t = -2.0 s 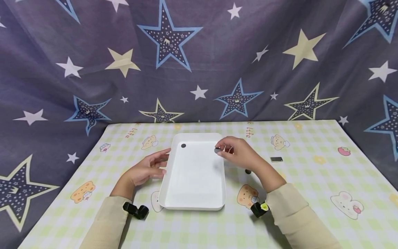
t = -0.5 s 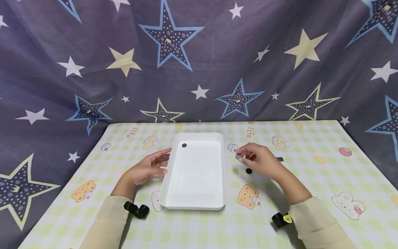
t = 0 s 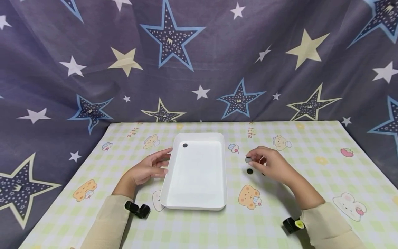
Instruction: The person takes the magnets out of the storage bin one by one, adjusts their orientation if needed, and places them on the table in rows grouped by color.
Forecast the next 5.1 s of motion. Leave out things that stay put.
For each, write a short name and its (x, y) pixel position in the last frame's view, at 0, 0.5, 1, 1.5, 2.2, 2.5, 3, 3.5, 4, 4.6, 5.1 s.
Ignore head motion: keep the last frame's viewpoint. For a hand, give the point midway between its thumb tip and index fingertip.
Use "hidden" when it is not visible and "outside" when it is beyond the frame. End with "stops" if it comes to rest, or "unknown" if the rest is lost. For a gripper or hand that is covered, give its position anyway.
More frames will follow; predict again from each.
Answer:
round black magnet: (248, 160) (260, 162) (269, 162) (273, 166) (276, 170) (278, 171) stops
right hand: (242, 161) (254, 163) (262, 163) (267, 166) (271, 170) (271, 172) (272, 172) (269, 168) (262, 164) (252, 164) (240, 158)

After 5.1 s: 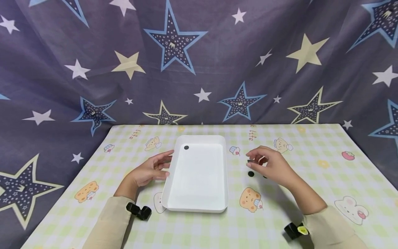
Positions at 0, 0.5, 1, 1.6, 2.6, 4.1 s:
right hand: (241, 160) (225, 156) (214, 151) (200, 143) (189, 140) (182, 148)

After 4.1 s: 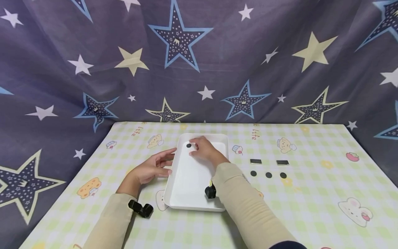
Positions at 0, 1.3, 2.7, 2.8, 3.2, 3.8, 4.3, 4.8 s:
round black magnet: (188, 145) (190, 149) (196, 140) (197, 140) (204, 142) (213, 146) (218, 153) (223, 155)
right hand: (185, 146) (186, 150) (191, 141) (192, 141) (198, 143) (207, 149) (212, 153) (217, 157)

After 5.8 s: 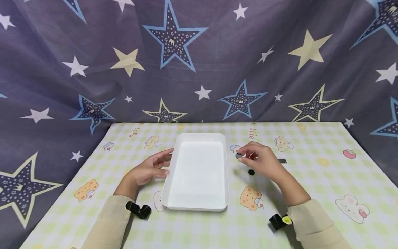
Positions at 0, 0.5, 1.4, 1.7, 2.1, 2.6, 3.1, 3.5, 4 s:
round black magnet: (239, 156) (248, 155) (272, 154) (279, 155) (283, 156) (289, 159) (295, 166) (296, 172) (296, 174)
right hand: (232, 156) (242, 155) (266, 155) (272, 156) (277, 157) (282, 159) (288, 165) (288, 172) (288, 173)

